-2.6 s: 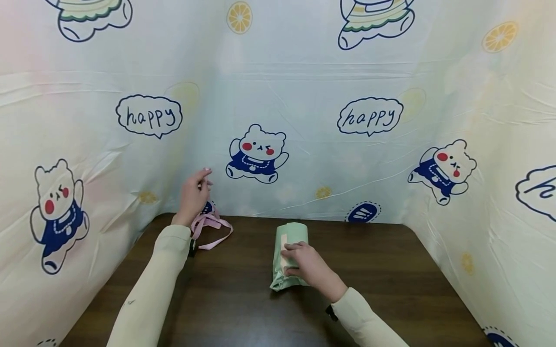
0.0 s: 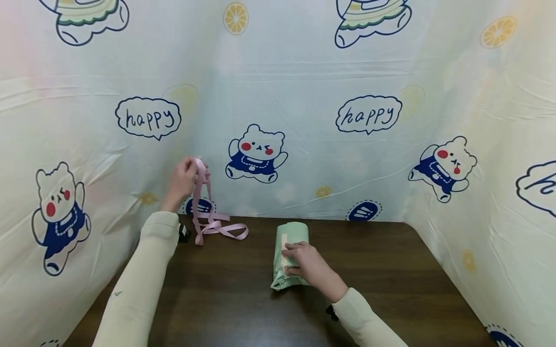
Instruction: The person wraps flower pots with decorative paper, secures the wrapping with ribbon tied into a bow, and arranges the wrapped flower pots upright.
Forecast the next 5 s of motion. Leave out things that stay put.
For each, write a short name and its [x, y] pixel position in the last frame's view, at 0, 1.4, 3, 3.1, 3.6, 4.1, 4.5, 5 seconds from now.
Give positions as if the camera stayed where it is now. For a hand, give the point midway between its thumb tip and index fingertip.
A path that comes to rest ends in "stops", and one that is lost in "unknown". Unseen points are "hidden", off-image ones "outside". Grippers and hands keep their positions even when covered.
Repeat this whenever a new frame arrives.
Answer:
pink ribbon: [208, 220] [228, 237] [236, 227] [237, 226] [244, 222] stops
left hand: [192, 162] [190, 219] [300, 196] [301, 197] [274, 233] [280, 248] [285, 256] [286, 258]
right hand: [274, 263] [275, 261] [275, 261] [275, 262] [275, 259] [278, 260] [281, 262] [304, 235]

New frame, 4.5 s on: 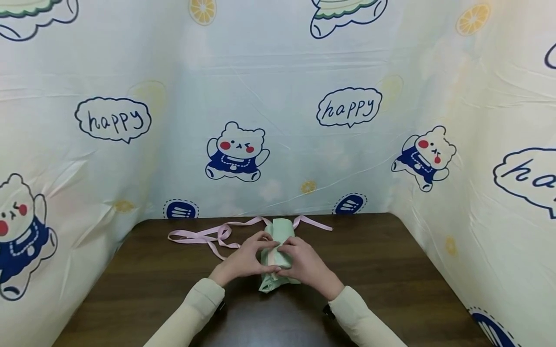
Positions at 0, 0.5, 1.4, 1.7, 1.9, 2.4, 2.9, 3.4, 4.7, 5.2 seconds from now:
flower pot wrapped in green paper: [278, 254] [281, 255] [279, 255] [279, 255] [280, 254] [277, 255] [278, 255] [277, 255] [274, 227] [272, 228]
pink ribbon: [222, 231] [221, 231] [212, 247] [207, 256] stops
left hand: [272, 258] [273, 260] [275, 262] [276, 262] [276, 263] [273, 265] [273, 264] [268, 270] [265, 237] [264, 235]
right hand: [268, 265] [291, 234] unknown

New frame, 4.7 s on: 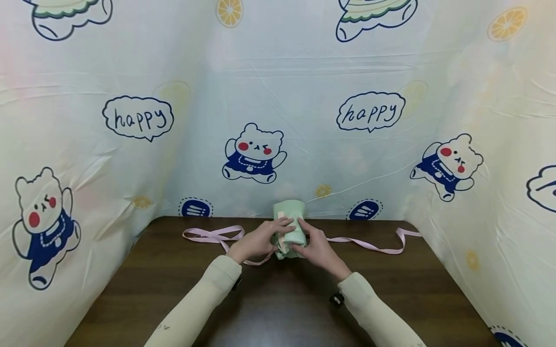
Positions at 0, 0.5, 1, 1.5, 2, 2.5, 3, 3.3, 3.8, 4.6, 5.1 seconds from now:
flower pot wrapped in green paper: [289, 229] [287, 230] [288, 239] [290, 261] [290, 269] [288, 270] [285, 272] [284, 272] [279, 271] [280, 272] [277, 282]
pink ribbon: [257, 263] [257, 263] [257, 263] [257, 263] [257, 263] [257, 263] [257, 263] [249, 289] [249, 286] [251, 290] [321, 243]
left hand: [280, 240] [278, 237] [279, 247] [280, 271] [280, 280] [276, 282] [239, 242] [230, 234] [231, 222] [324, 190] [383, 189]
right hand: [285, 232] [283, 231] [283, 241] [283, 265] [281, 273] [274, 274] [271, 274] [271, 274] [264, 273] stops

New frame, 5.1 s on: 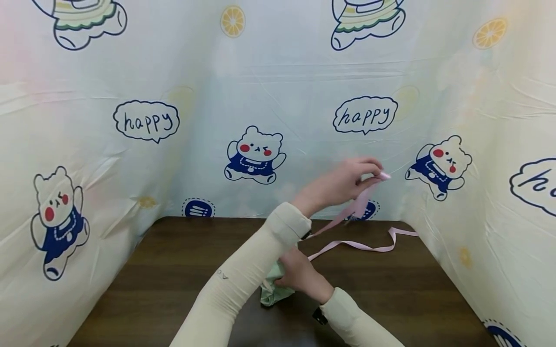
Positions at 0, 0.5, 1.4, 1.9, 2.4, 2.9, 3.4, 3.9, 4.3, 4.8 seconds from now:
pink ribbon: [317, 234] [284, 245] [284, 245] [284, 245] [284, 244] [287, 254] [290, 257] stops
left hand: [374, 185] [360, 229] [266, 272] [273, 274] stops

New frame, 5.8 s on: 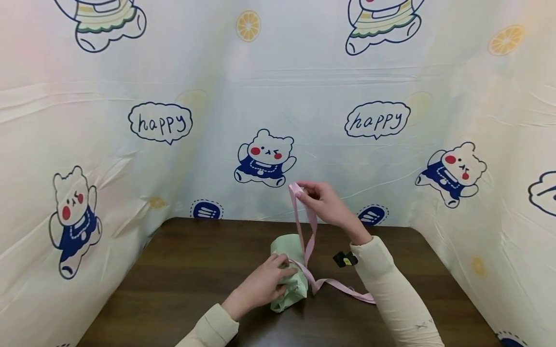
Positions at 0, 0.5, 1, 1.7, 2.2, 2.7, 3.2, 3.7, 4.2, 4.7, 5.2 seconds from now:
pink ribbon: [304, 262] [296, 256] [275, 251] [294, 262] [292, 262] [294, 260] stops
right hand: [286, 190] [256, 169] [216, 224] [271, 254] [268, 257] [254, 244] [303, 276] [314, 277] [301, 273] [296, 275] [298, 261]

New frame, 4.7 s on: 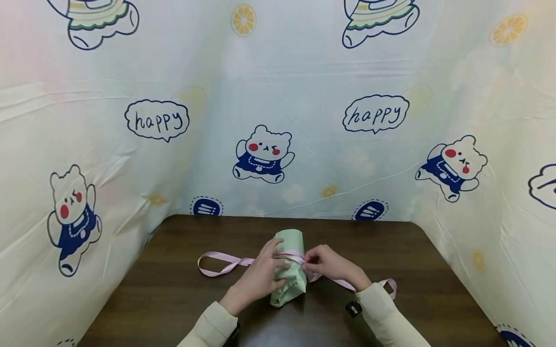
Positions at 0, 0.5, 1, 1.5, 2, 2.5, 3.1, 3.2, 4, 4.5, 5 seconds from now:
right hand: [295, 271] [296, 257] [290, 253] [292, 257] [291, 253] [291, 253] [287, 254] [287, 256] [292, 255] stops

